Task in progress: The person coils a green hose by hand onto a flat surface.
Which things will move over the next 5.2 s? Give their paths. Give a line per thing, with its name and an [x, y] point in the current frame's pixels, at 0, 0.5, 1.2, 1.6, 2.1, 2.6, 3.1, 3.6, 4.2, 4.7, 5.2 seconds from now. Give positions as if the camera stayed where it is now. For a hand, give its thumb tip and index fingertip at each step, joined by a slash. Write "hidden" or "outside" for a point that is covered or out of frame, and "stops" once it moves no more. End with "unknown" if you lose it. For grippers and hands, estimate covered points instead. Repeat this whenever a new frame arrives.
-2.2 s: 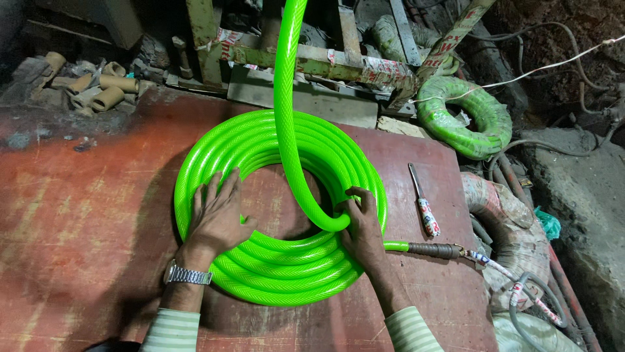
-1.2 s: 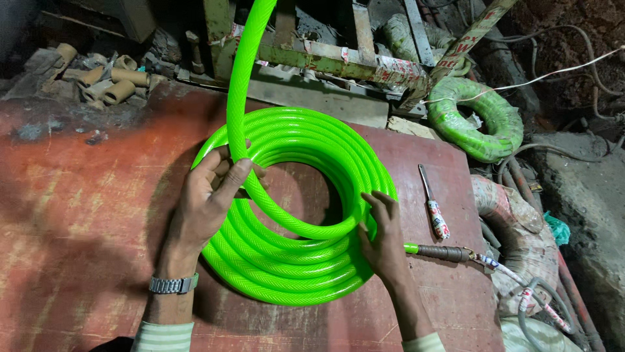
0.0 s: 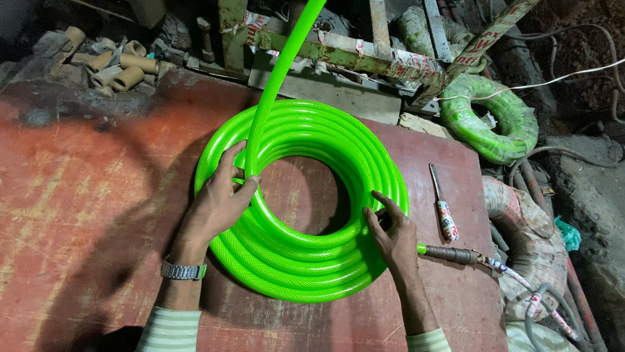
left hand: [249, 180]/[239, 145] [254, 184]/[243, 148] [254, 187]/[247, 149] [254, 184]/[257, 158] [254, 185]/[256, 160] [253, 183]/[259, 161] [253, 183]/[258, 160] [256, 177]/[259, 158] [252, 176]/[253, 153] stops
right hand: [366, 209]/[374, 193] [360, 155]/[367, 139] outside [462, 18]/[472, 14] [448, 57]/[467, 60] [421, 90]/[442, 78] [410, 118]/[429, 106] [401, 141]/[415, 134] [392, 164]/[407, 158] [385, 187]/[403, 176] [384, 202]/[394, 190]

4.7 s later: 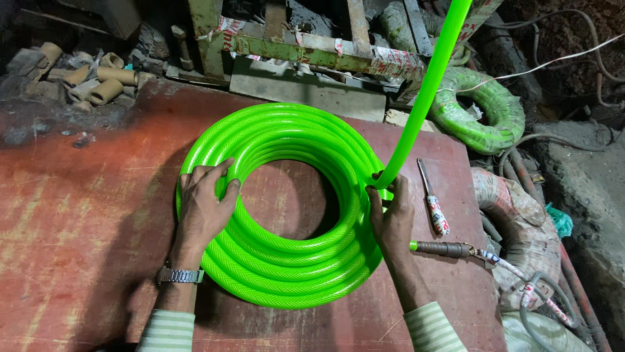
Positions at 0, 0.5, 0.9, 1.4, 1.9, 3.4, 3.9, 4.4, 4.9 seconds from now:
bright green hose: [287, 153] [289, 152] [289, 153] [275, 153] [326, 158] [295, 155] stops
left hand: [234, 183]/[231, 161] [233, 182]/[231, 160] [229, 183]/[230, 162] [379, 122]/[363, 91] [360, 119]/[353, 103] [296, 206]/[301, 182] [280, 212]/[290, 194] [270, 224]/[285, 220] [242, 198]/[235, 162]
right hand: [368, 186]/[385, 174] [368, 201]/[377, 188] [365, 206]/[373, 191] [356, 214]/[369, 189] [359, 214]/[364, 199] [362, 198]/[370, 179] [356, 204]/[370, 185] [349, 222]/[371, 194] [348, 226]/[368, 203]

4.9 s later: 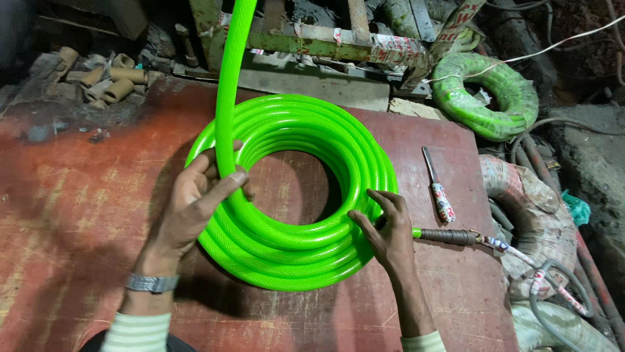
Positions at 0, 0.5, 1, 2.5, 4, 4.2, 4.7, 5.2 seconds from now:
left hand: [241, 184]/[235, 151] [238, 202]/[238, 169] [219, 180]/[221, 167] [225, 179]/[221, 147] [227, 165]/[231, 147] stops
right hand: [349, 213]/[370, 190] [339, 226]/[368, 193] [339, 226]/[364, 194] [289, 252]/[279, 239] [431, 5]/outside [464, 25]/[479, 16] [434, 73]/[447, 64] [415, 102]/[431, 95]

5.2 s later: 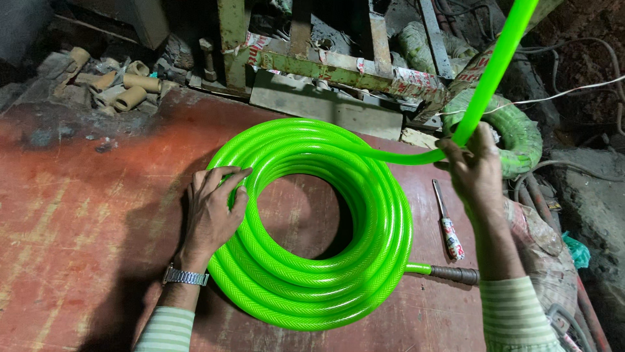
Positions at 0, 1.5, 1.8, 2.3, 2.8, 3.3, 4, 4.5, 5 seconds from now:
bright green hose: [308, 166] [303, 171] [302, 171] [304, 171] [303, 171] [307, 172] [302, 162] [325, 167] [321, 179]
left hand: [242, 191]/[251, 172] [235, 184]/[243, 166] [240, 186]/[245, 171] [239, 186]/[246, 170] [249, 249]/[238, 200] [233, 225]/[235, 201] [377, 180]/[383, 156] [374, 205]/[364, 179] [334, 231]/[331, 200]
right hand: [441, 141]/[458, 136] [400, 210]/[419, 195] [391, 223]/[410, 212] [391, 233]/[405, 222] [387, 240]/[401, 224] [386, 246]/[394, 231] [382, 257]/[386, 226] [386, 257]/[383, 226] [380, 237]/[397, 221]

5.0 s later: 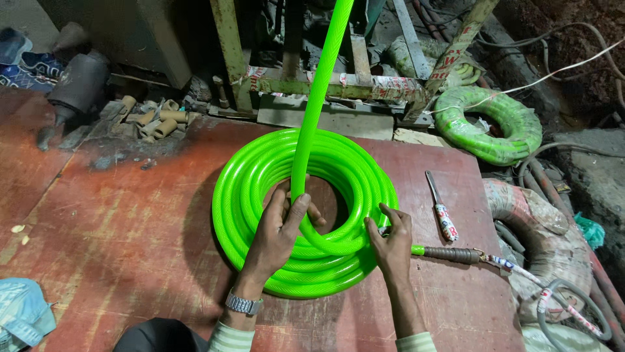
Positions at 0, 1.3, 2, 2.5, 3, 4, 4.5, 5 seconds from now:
bright green hose: [305, 168] [300, 170] [297, 169] stops
left hand: [305, 198]/[307, 179] [275, 234]/[283, 226] [253, 209]/[259, 192] [241, 196]/[255, 201] [234, 191]/[236, 180] [233, 196]/[230, 172] [236, 195]/[234, 173] [241, 195]/[240, 173]
right hand: [367, 218]/[383, 205] [365, 232]/[381, 210] [356, 240]/[383, 214] [356, 239]/[383, 216] [305, 269]/[304, 263] [275, 265]/[267, 252] [276, 269]/[269, 251] [299, 105]/[299, 92]

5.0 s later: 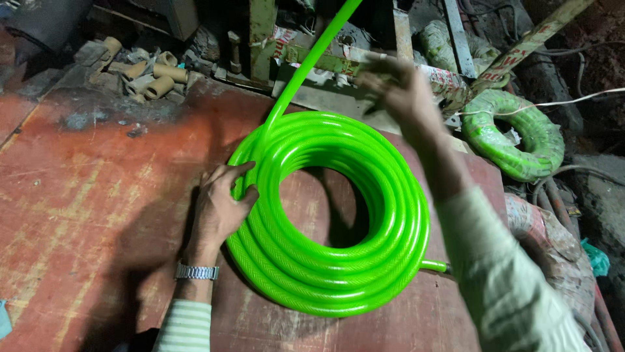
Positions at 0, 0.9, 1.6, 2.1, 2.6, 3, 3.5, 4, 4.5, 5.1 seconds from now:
left hand: [255, 188]/[256, 161] [254, 186]/[257, 162] [251, 186]/[257, 164] [252, 187]/[259, 165] [252, 188]/[259, 166] [252, 185]/[258, 165] [246, 177]/[254, 157] [252, 179]/[261, 162] [239, 175]/[247, 158] [251, 186]/[254, 165]
right hand: [349, 90]/[352, 73] [445, 28]/[460, 22] [461, 90]/[474, 83] [444, 113]/[458, 101] [440, 136]/[453, 119] [432, 156]/[442, 144] [423, 176]/[433, 167] [415, 193]/[426, 179] [414, 199]/[422, 184] [414, 207]/[417, 200]

